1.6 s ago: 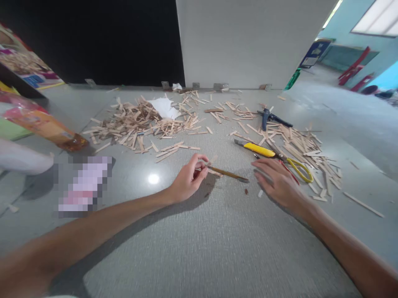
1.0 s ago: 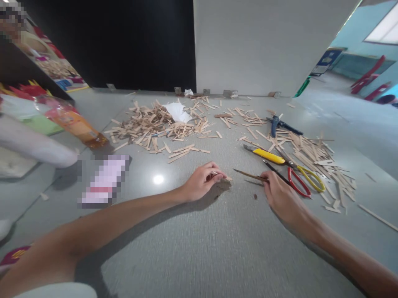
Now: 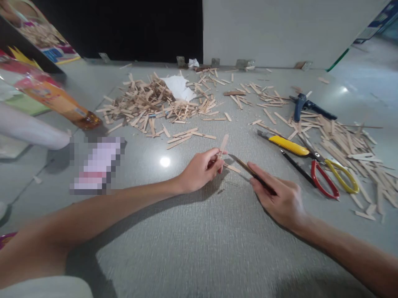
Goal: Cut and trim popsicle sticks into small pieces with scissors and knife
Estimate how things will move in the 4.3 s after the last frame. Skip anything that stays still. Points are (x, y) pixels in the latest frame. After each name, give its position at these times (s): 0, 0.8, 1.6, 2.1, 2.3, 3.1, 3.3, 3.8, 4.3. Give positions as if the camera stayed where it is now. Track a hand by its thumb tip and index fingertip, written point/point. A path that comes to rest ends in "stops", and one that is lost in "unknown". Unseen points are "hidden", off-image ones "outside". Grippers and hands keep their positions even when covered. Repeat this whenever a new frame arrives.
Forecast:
slim metal craft knife: (252, 173) (245, 176) (241, 173) (244, 178) stops
wooden popsicle stick: (222, 148) (229, 154) (227, 159) (227, 159) (228, 160) (228, 152) (228, 151) (226, 144) (225, 145)
left hand: (227, 160)/(229, 159) (227, 163)/(215, 177) (222, 163)/(215, 178) (223, 164)/(216, 178) (223, 164)/(216, 178) (227, 162)/(224, 174) (226, 162)/(225, 170) (238, 162)/(226, 167) (235, 160)/(230, 172)
right hand: (253, 178)/(244, 165) (250, 181)/(238, 167) (250, 186)/(237, 169) (246, 182)/(233, 168) (244, 181)/(233, 169) (245, 182)/(232, 166) (247, 182)/(233, 166) (249, 184)/(235, 165) (244, 187)/(233, 165)

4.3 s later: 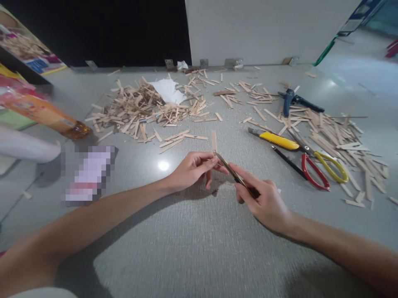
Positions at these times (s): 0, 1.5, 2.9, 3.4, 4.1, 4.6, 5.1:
wooden popsicle stick: (215, 146) (215, 152) (221, 149) (222, 152) (219, 153) stops
left hand: (225, 160)/(222, 171) (217, 153)/(195, 167) (216, 158)/(216, 169) (216, 156)/(216, 169) (213, 156)/(201, 170) stops
right hand: (236, 185)/(225, 165) (242, 178)/(229, 161) (243, 183)/(231, 166) (242, 182)/(227, 167) stops

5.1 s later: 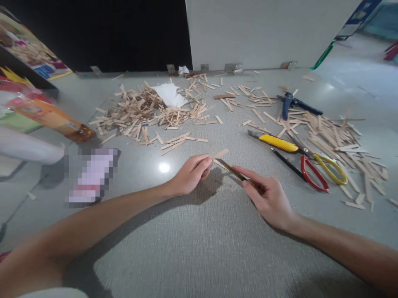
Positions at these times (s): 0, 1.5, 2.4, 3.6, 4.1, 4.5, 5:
slim metal craft knife: (240, 175) (244, 168) (243, 169) (245, 165) (245, 166) (242, 169) (242, 170)
wooden popsicle stick: (218, 156) (233, 181) (232, 182) (234, 180) (234, 181) stops
left hand: (214, 158)/(203, 171) (225, 181)/(227, 185) (221, 181)/(222, 187) (219, 179)/(225, 183) (223, 185)/(226, 189) (222, 187)/(223, 192) (220, 184)/(221, 190)
right hand: (241, 182)/(227, 168) (242, 175)/(248, 187) (239, 176)/(246, 189) (240, 172)/(246, 185) (238, 173)/(248, 186) (237, 174)/(249, 188) (237, 176)/(249, 189)

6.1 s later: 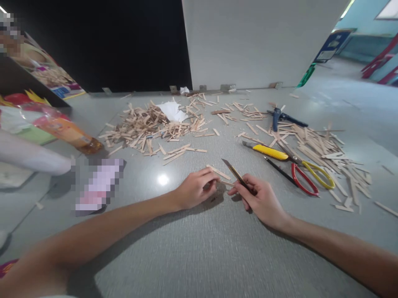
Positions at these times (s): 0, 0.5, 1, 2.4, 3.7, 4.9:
slim metal craft knife: (238, 177) (239, 173) (233, 183) (234, 182) (235, 184) (234, 188)
wooden popsicle stick: (224, 182) (217, 160) (216, 160) (218, 164) (220, 163) (218, 172)
left hand: (214, 181)/(219, 184) (215, 170)/(214, 174) (214, 170)/(214, 172) (210, 169)/(212, 174) (216, 171)/(213, 177) (212, 173)/(209, 181)
right hand: (231, 183)/(236, 193) (237, 181)/(237, 177) (233, 189)/(227, 184) (233, 189)/(226, 186) (237, 188)/(227, 175) (234, 188)/(221, 180)

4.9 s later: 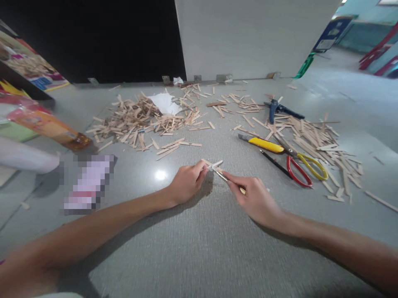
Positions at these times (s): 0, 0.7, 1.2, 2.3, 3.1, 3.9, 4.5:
wooden popsicle stick: (213, 166) (214, 163) (211, 157) (207, 156) (210, 157) (214, 158) (215, 163)
left hand: (207, 167)/(204, 176) (208, 167)/(205, 174) (211, 165)/(211, 174) (214, 164)/(210, 170) stops

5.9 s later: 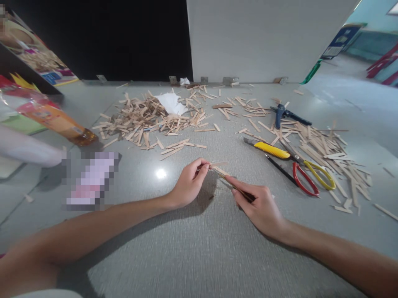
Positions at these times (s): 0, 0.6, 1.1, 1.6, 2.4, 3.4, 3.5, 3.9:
slim metal craft knife: (233, 184) (233, 184) (234, 182) (242, 173) (241, 179) stops
wooden popsicle stick: (217, 165) (217, 162) (215, 157) (222, 177) (226, 183) (222, 177) stops
left hand: (209, 164)/(210, 172) (208, 164)/(210, 170) (209, 163)/(209, 169) (212, 170)/(215, 176) (220, 176)/(220, 179) (222, 177)/(219, 183) (223, 177)/(219, 184) (227, 183)/(219, 183)
right hand: (233, 191)/(221, 179) (234, 190)/(221, 177) (233, 190)/(223, 176) (237, 180)/(236, 183) (232, 185)/(240, 198) (232, 183)/(229, 195) (232, 183)/(229, 194) (232, 185)/(227, 187)

